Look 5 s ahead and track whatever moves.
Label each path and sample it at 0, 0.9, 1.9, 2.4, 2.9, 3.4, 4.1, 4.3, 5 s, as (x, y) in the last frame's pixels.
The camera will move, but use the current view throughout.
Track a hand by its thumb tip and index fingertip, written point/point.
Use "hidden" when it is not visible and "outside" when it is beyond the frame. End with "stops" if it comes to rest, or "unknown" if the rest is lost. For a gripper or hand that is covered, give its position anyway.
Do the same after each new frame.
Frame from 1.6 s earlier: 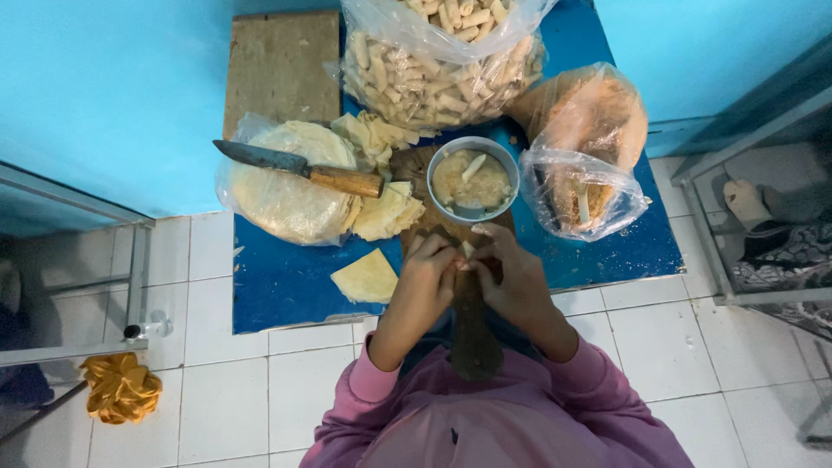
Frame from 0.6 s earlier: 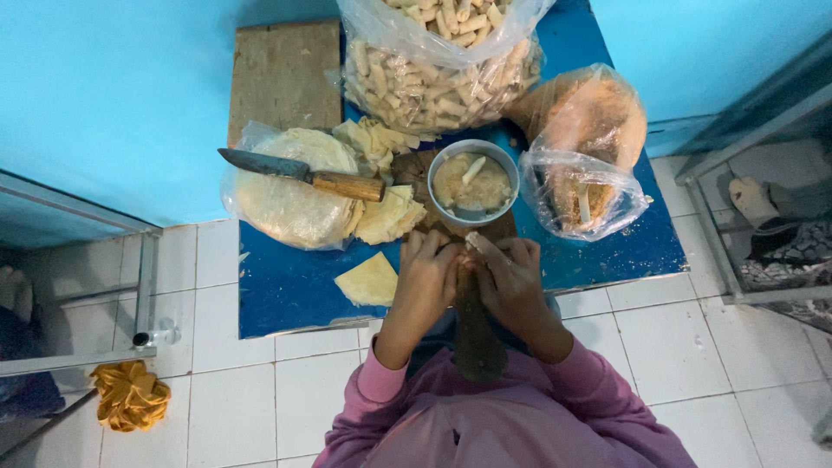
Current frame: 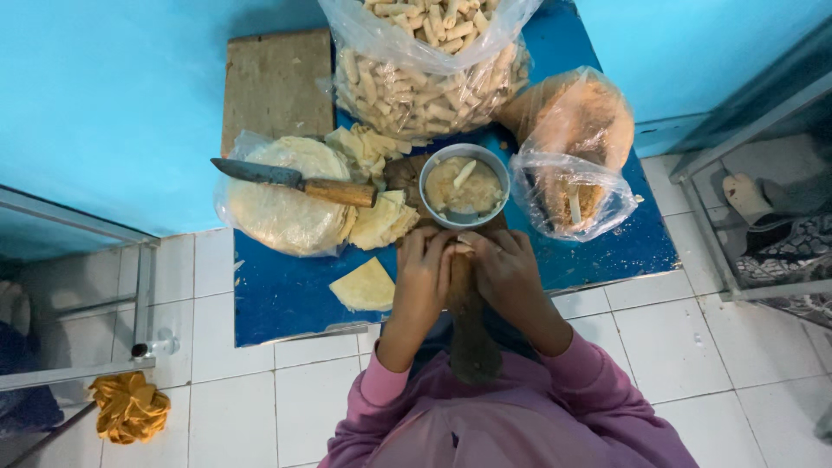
stack of triangular pastry wrappers: (364, 287) (364, 287) (379, 290) (382, 289) (382, 286) (360, 286) (382, 275) (386, 275) (362, 285)
left hand: (451, 252)/(453, 233) (406, 275)/(387, 260) (388, 292)/(374, 274) (389, 290)/(385, 285) (386, 291)/(379, 285) (333, 278)/(333, 272) (386, 280)/(380, 277) (390, 284)/(384, 277) (343, 283)/(343, 280)
right hand: (477, 259)/(466, 237) (490, 134)/(495, 76) (471, 203)/(464, 172) (480, 235)/(481, 220) (487, 229)/(485, 207) (402, 333)/(386, 303) (397, 291)/(414, 246) (401, 287)/(418, 246) (412, 274)/(425, 244)

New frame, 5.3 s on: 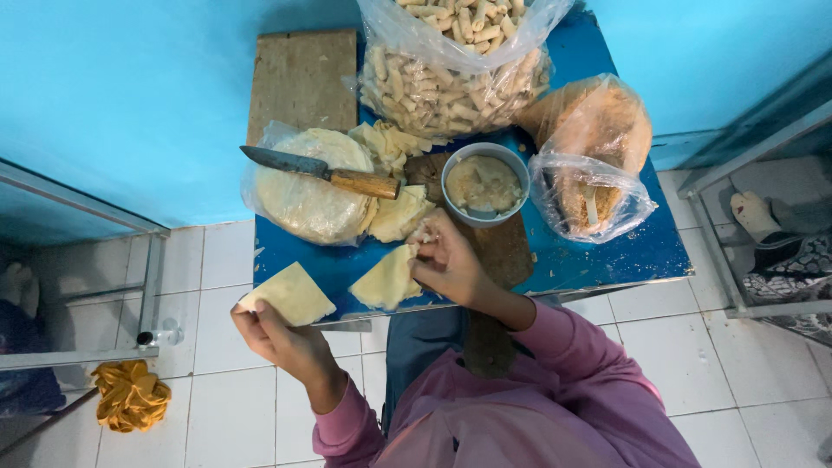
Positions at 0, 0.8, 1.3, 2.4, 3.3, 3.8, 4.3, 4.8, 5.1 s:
stack of triangular pastry wrappers: (291, 296) (380, 276) stops
triangular pastry wrapper: (387, 278) (482, 265) (468, 268) (476, 268) (480, 267) (480, 265) (473, 269) stops
small plastic spoon: (591, 208) (591, 208) (591, 208) (591, 208) (599, 199) (605, 201) (595, 235) (490, 274) (543, 254)
left hand: (260, 305)/(266, 299) (487, 285)/(473, 268) (469, 284)/(452, 258) (466, 282)/(448, 256) (478, 280)/(477, 274) (481, 281)/(480, 274) (453, 291)/(437, 268) (446, 287)/(437, 271) (441, 283)/(436, 274)
right hand: (411, 266)/(415, 221) (520, 264)/(507, 243) (484, 285)/(487, 258) (502, 230)/(504, 211) (594, 207)/(611, 202) (618, 206)/(637, 206) (638, 240)/(660, 245) (534, 296)/(538, 304) (579, 288)/(587, 297)

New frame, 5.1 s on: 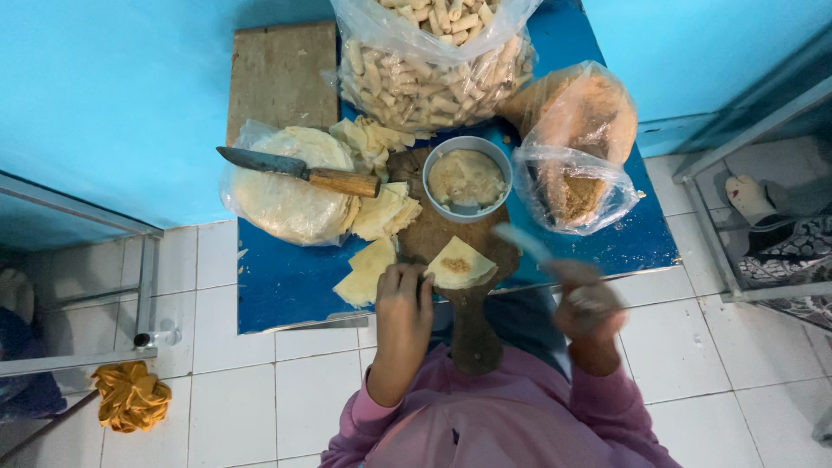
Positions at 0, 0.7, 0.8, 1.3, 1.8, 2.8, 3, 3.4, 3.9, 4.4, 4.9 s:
triangular pastry wrapper: (459, 265) (448, 264) (443, 263) (438, 262) (440, 263) (458, 264) (461, 259) (468, 263) (468, 261) (467, 259) (461, 255)
small plastic spoon: (530, 247) (571, 199) stops
left hand: (429, 279)/(423, 270) (426, 276)/(427, 260) (425, 276)/(425, 255) (423, 274)/(421, 257) (423, 274)/(421, 265) (436, 289)/(440, 260) (453, 291)/(463, 264) (458, 286)/(462, 267) (465, 287)/(468, 265) (462, 284)/(464, 261) (458, 287)/(460, 267)
right hand: (568, 280)/(575, 289) (449, 290)/(450, 266) (441, 287)/(445, 263) (438, 280)/(445, 251) (445, 272)/(447, 240) (477, 265)/(489, 234) (483, 264)/(492, 233) (498, 279)/(510, 250) (497, 270)/(501, 244) (484, 271)/(498, 239) (471, 273)/(481, 251)

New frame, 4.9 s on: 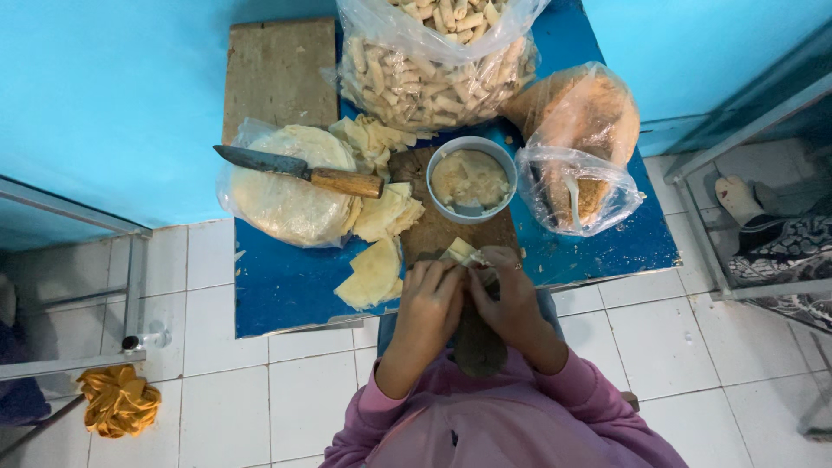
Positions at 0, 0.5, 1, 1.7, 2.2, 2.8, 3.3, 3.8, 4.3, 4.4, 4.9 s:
triangular pastry wrapper: (462, 256) (461, 256) (460, 256) (463, 256) (460, 252) (459, 251) (458, 254) (456, 249) (448, 240) (450, 238) (468, 279)
left hand: (459, 289)/(462, 269) (458, 290)/(462, 273) (459, 285)/(457, 275) (457, 274)/(456, 269) (458, 272)/(456, 269) (458, 276)/(458, 268) (455, 264)/(456, 255) (451, 262)/(452, 254) (442, 250)/(439, 225) (442, 253)/(436, 223) (480, 294)/(447, 235)
right hand: (471, 274)/(483, 252) (486, 288)/(487, 252) (478, 275)/(481, 243) (479, 287)/(473, 270) (475, 272)/(477, 242) (474, 275)/(470, 248) (472, 258)/(462, 233) (469, 260)/(460, 233) (467, 252)/(453, 224) (466, 249)/(459, 225) (479, 289)/(470, 236)

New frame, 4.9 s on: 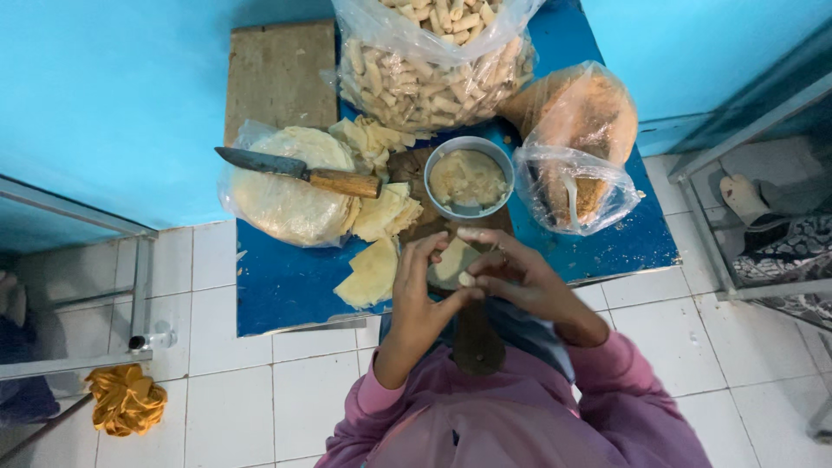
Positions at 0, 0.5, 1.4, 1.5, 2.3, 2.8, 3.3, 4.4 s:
triangular pastry wrapper: (452, 264) (458, 269) (456, 266) (457, 266) (454, 268) (458, 266) (455, 268) (470, 269)
left hand: (479, 293)/(445, 235) (459, 281)/(439, 242) (459, 281)/(439, 254) (458, 281)/(438, 254) (459, 282)/(439, 254) (458, 281)/(438, 254) (459, 281)/(438, 253) (444, 280)/(430, 262)
right hand: (478, 289)/(469, 236) (502, 176)/(508, 117) (480, 275)/(457, 235) (483, 269)/(463, 234) (477, 270)/(455, 241) (492, 267)/(468, 252) (475, 262)/(455, 235) (569, 213)/(582, 194)

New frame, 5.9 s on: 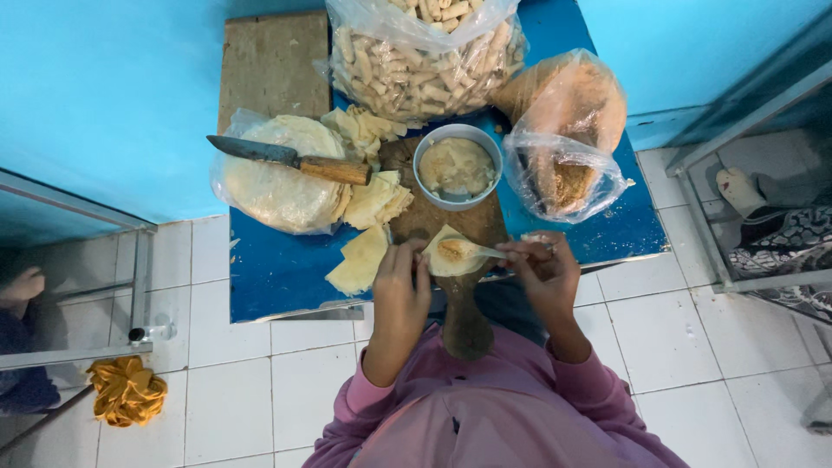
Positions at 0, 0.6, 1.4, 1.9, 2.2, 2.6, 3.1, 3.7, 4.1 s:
small plastic spoon: (484, 250) (503, 221) (584, 191) stops
left hand: (423, 259)/(423, 245) (424, 259)/(419, 236) (432, 257)/(428, 245) (435, 265)/(441, 243) (428, 265)/(432, 241) (433, 266)/(434, 250) (442, 270)/(448, 251) (451, 269)/(451, 254) (460, 274)/(454, 254)
right hand: (515, 254)/(529, 239) (540, 243)/(572, 240) (572, 213)/(596, 193) (449, 271)/(460, 231) (446, 259)/(455, 219) (465, 253)/(476, 212) (487, 264)/(490, 225) (501, 273)/(482, 245) (489, 274)/(483, 246)

